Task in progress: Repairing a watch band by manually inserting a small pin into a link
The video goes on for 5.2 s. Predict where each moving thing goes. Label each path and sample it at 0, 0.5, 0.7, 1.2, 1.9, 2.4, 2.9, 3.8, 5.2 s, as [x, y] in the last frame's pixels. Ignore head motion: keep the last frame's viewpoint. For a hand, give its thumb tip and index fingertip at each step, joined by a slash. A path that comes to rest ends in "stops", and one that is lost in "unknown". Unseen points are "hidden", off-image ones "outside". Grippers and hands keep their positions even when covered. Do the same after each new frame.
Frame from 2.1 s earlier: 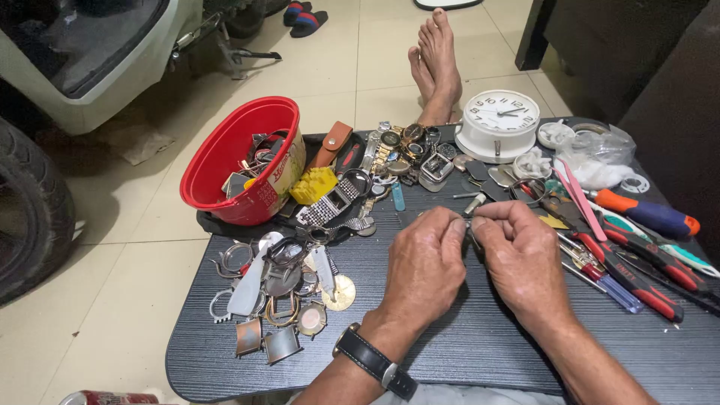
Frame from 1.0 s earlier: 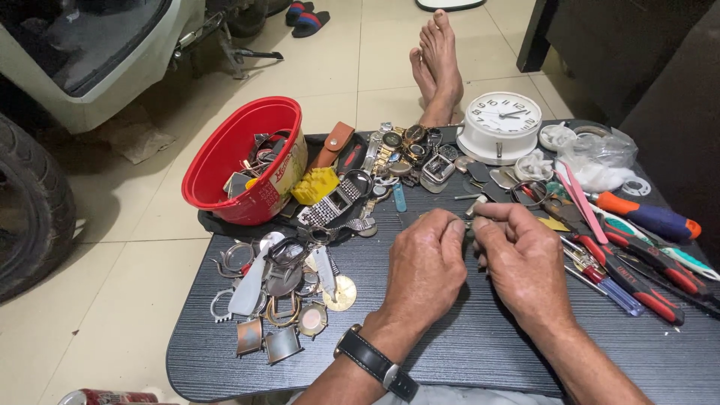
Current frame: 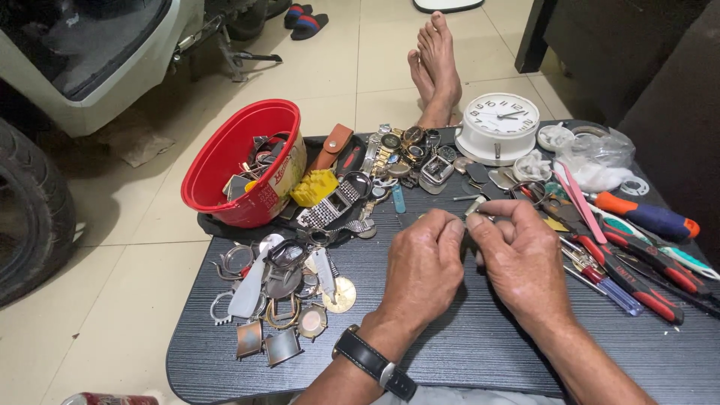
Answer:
right hand: [475, 222]/[479, 209] [484, 215]/[490, 204] [478, 218]/[482, 211] [478, 220]/[482, 212] [482, 225]/[484, 205] [469, 237]/[477, 218] [482, 235]/[479, 218] [488, 227]/[478, 210] [484, 235]/[476, 221]

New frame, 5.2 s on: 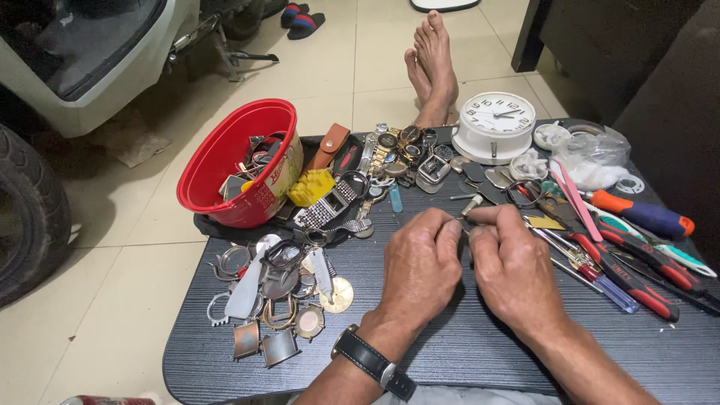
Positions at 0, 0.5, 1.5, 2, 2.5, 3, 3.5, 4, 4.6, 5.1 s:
small metal watch band piece: [465, 230] [456, 243] [466, 231] [461, 233] [464, 231] [468, 232] [470, 235] [472, 234] [468, 233] [462, 230]
small dark metal watch case: hidden [489, 212] [474, 245] [469, 250] [472, 249] [473, 246] [477, 247] [479, 246] [478, 249] [472, 249]
left hand: [453, 228]/[452, 236] [446, 222]/[455, 230] [455, 226]/[467, 231] [450, 225]/[457, 229] [453, 230]/[460, 236] [459, 226]/[474, 233] [463, 229]/[476, 238] [461, 232]/[476, 237] [458, 230]/[465, 234] [452, 227]/[460, 236]
right hand: [481, 233]/[473, 219] [499, 224]/[497, 203] [483, 225]/[480, 209] [474, 233]/[473, 220] [479, 232]/[474, 222] [486, 226]/[482, 211] [485, 227]/[481, 212] [490, 223]/[483, 209] [484, 232]/[478, 223] [478, 233]/[472, 224]

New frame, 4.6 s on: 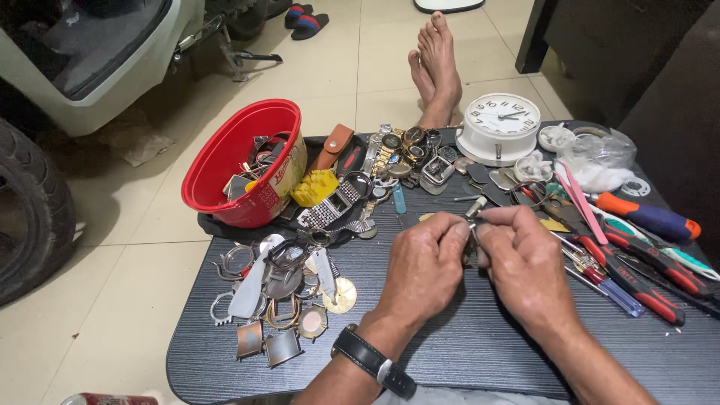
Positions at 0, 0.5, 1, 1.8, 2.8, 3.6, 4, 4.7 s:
small dark metal watch case: [480, 250] [474, 250] [476, 235] hidden [476, 248] [479, 247] [471, 242] [480, 248]
left hand: [460, 231]/[467, 235] [454, 227]/[462, 237] [451, 221]/[464, 231] [447, 221]/[452, 232] [459, 227]/[468, 245] [455, 222]/[467, 237] [448, 219]/[464, 230] [462, 235]/[466, 247]
right hand: [487, 233]/[481, 224] [481, 234]/[474, 225] [490, 227]/[486, 210] [479, 237]/[474, 226] [481, 221]/[480, 212] [482, 220]/[480, 214] [474, 222]/[471, 215] [479, 223]/[474, 216]

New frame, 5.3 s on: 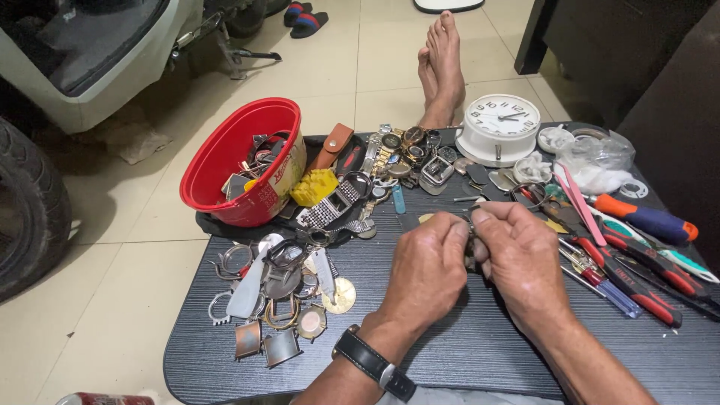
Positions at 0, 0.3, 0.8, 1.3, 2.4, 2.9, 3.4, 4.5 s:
small metal watch band piece: [469, 242] [465, 237] [468, 237] [465, 238] [461, 223] stops
small dark metal watch case: [478, 247] [474, 250] [475, 245] [474, 229] hidden hidden [471, 230] [472, 229]
right hand: [479, 217]/[473, 211] [475, 219]/[469, 214] [477, 215]/[472, 210] [479, 215]/[476, 209] [471, 230]/[474, 209] [477, 221]/[477, 207] [481, 232]/[467, 211] [475, 232]/[472, 209]

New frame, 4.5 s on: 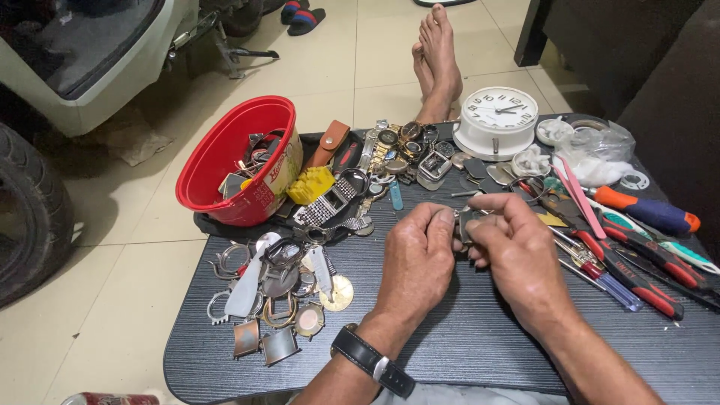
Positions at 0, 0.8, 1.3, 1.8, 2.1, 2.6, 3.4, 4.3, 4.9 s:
small metal watch band piece: [458, 223] [463, 232] [466, 234] [469, 230] [469, 234] [475, 235] [466, 233] stops
left hand: [446, 216]/[463, 225] [454, 219]/[470, 230] [451, 223]/[464, 241] [456, 221]/[468, 240] [455, 219]/[467, 242] [465, 225]/[474, 239] [459, 224]/[466, 239] [458, 223]/[467, 238] [463, 226]/[471, 238]
right hand: [473, 228]/[471, 204] [477, 213]/[470, 200] [476, 217]/[466, 202] [481, 213]/[479, 195] [480, 208]/[473, 206] [481, 209]/[480, 197] [485, 212]/[480, 205] [482, 219]/[476, 208] [482, 219]/[471, 212]

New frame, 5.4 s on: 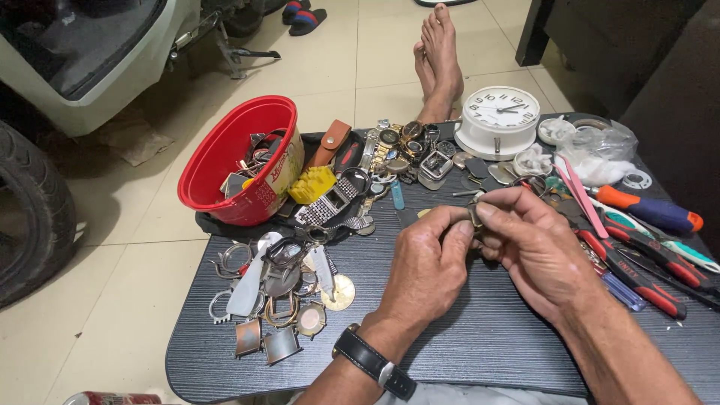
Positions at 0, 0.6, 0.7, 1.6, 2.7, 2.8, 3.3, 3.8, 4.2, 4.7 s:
small dark metal watch case: [476, 215] [479, 217] [477, 217] [494, 209] [481, 218] [479, 217] [476, 223] [482, 223] [480, 214] [484, 216]
right hand: [486, 213]/[481, 201] [482, 215]/[483, 197] [482, 214]/[480, 199] [510, 199]/[510, 183] [487, 212]/[491, 198] [487, 214]/[492, 200] [483, 217]/[483, 203] [496, 212]/[497, 198] stops

